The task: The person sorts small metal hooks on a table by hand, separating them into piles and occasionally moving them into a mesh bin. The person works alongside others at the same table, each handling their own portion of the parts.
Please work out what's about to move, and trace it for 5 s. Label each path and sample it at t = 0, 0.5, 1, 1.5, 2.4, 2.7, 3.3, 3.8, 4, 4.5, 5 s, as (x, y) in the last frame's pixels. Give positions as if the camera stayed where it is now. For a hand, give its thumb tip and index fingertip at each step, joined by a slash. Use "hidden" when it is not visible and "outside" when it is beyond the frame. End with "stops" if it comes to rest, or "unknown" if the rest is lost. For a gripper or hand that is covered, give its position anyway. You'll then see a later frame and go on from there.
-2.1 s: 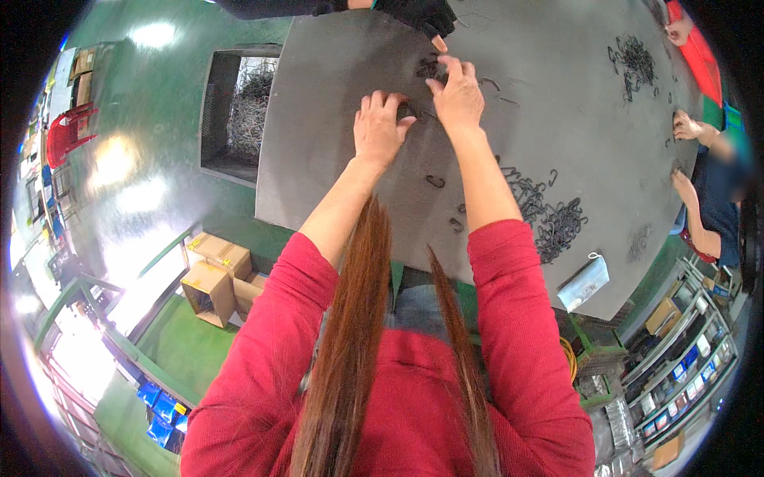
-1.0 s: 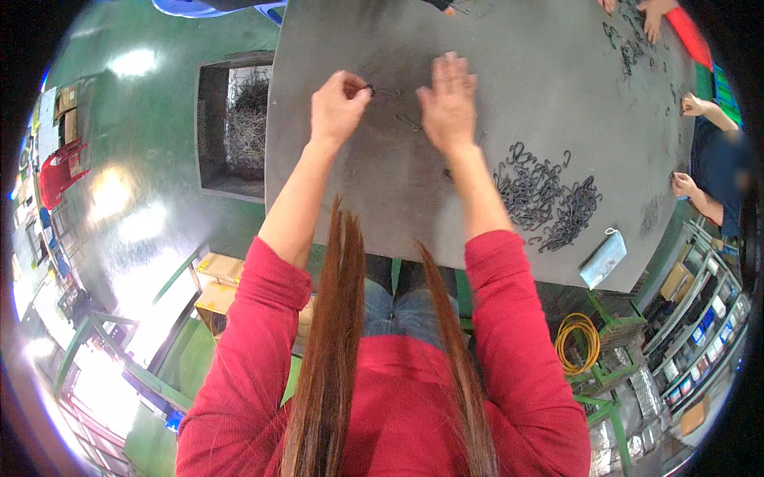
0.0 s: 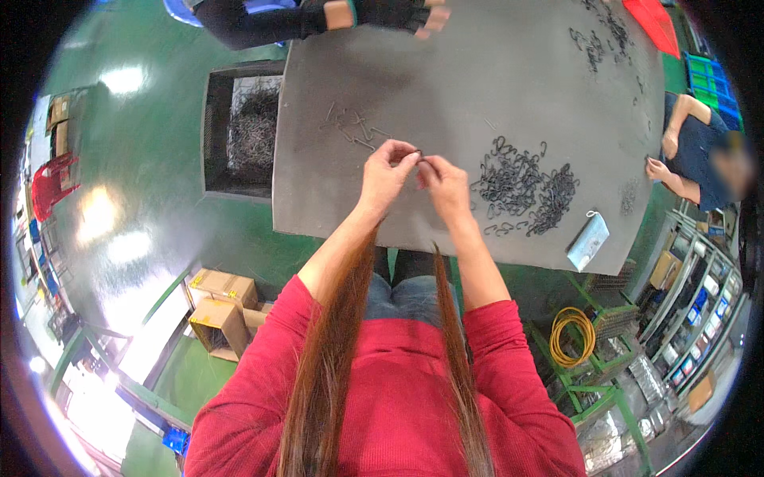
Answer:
large pile of black hooks: (523, 187) (523, 187) (523, 187) (523, 187) (527, 183) (519, 142) (494, 24) outside stops
black hook: (419, 156) (421, 142) (512, 229) hidden hidden hidden hidden hidden hidden hidden hidden
left hand: (413, 155)/(410, 149) (373, 172)/(377, 143) (323, 117)/(318, 91) (400, 169)/(392, 131) (498, 225)/(492, 189) (512, 172)/(508, 138) (512, 67)/(519, 41) (528, 222)/(549, 214) (539, 149)/(555, 138) (501, 187)/(525, 175) (541, 104)/(553, 85)
right hand: (422, 165)/(422, 159) (427, 150)/(429, 145) (511, 233)/(511, 230) (518, 219)/(547, 209) (549, 190)/(567, 182) (528, 150)/(545, 138) (539, 58)/(548, 46) (586, 227)/(589, 221) (578, 224)/(580, 218) (573, 221)/(575, 213) (608, 239)/(613, 236)

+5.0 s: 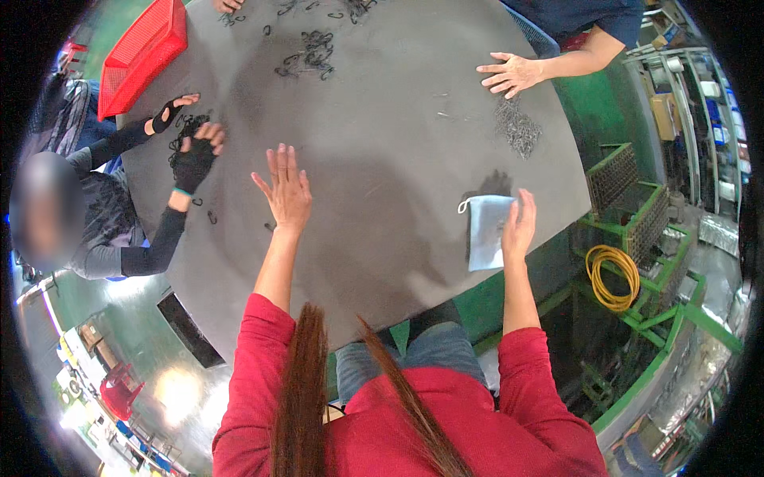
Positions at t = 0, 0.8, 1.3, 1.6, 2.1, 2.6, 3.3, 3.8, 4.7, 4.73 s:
pile of thin metal pins: (517, 126) (496, 120) (421, 137) (354, 189) (343, 188) (342, 190) (341, 198) (257, 242) hidden hidden
left hand: (303, 174)/(290, 150) (330, 182)/(313, 164) (328, 184)/(310, 167) (325, 187)/(305, 171) (333, 184)/(307, 170) (283, 187)/(261, 182) (388, 210)/(384, 186) (279, 234)/(266, 220) (200, 327)/(192, 322) (201, 327)/(193, 321)
right hand: (515, 203)/(522, 190) (506, 93)/(522, 87) (405, 124)/(411, 100) (378, 159)/(376, 134) (347, 125)/(353, 97) (391, 159)/(386, 137) (424, 166)/(422, 143) (434, 231)/(432, 210) (241, 311)/(225, 290) (235, 323)/(218, 303)

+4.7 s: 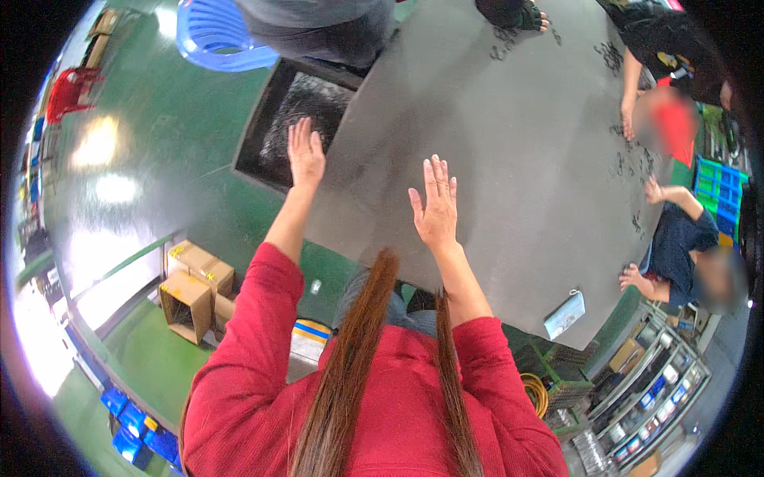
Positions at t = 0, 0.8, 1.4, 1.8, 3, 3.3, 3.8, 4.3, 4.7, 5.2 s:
handful of black hooks: hidden hidden hidden hidden (572, 130) (572, 130) (572, 130) (575, 119) (612, 119) (619, 122)
left hand: (315, 135)/(308, 119) (475, 148)/(476, 124) (516, 159)/(517, 136) (520, 160)/(521, 137) stops
right hand: (414, 192)/(430, 162) (526, 278)/(538, 267) (618, 169)/(628, 167) (598, 179)/(608, 172) (591, 130)/(601, 125) (581, 119)/(590, 110) (566, 151)/(572, 137) (554, 127)/(568, 118) (611, 121)/(616, 122) (616, 119)/(614, 116)

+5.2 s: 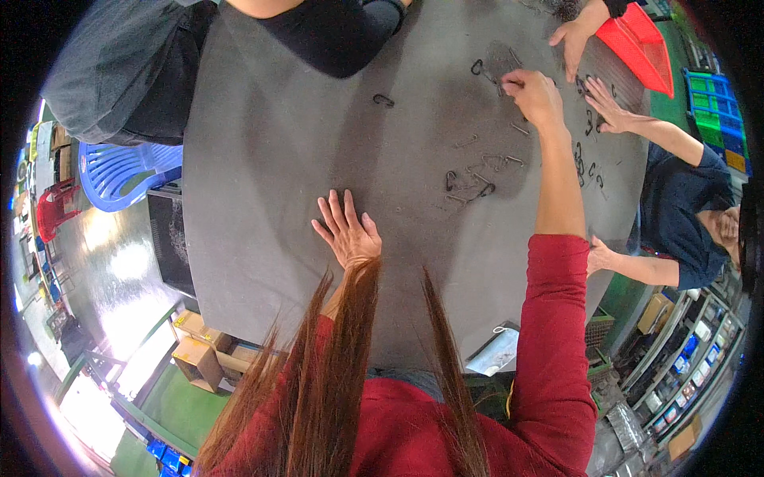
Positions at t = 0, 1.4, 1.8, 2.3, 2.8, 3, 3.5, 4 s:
black hook: (451, 180) (435, 161) (424, 143) (437, 147) hidden hidden hidden hidden
few black hooks: hidden (564, 184) (564, 184) (562, 181) (566, 175) (564, 178) (568, 240) (569, 238)
left hand: (363, 214)/(345, 190) (432, 165)/(430, 144) (459, 157)/(461, 131) (508, 215)/(523, 209) (550, 181)/(552, 177) (551, 175)/(556, 170) (539, 259)/(536, 243) (531, 261)/(533, 255)
right hand: (504, 81)/(503, 76) (465, 199)/(480, 175) (505, 183)/(521, 164) (571, 177)/(572, 174) (565, 174)/(570, 170) (560, 176)/(564, 173) (564, 240)/(570, 237) (561, 240)/(566, 235)

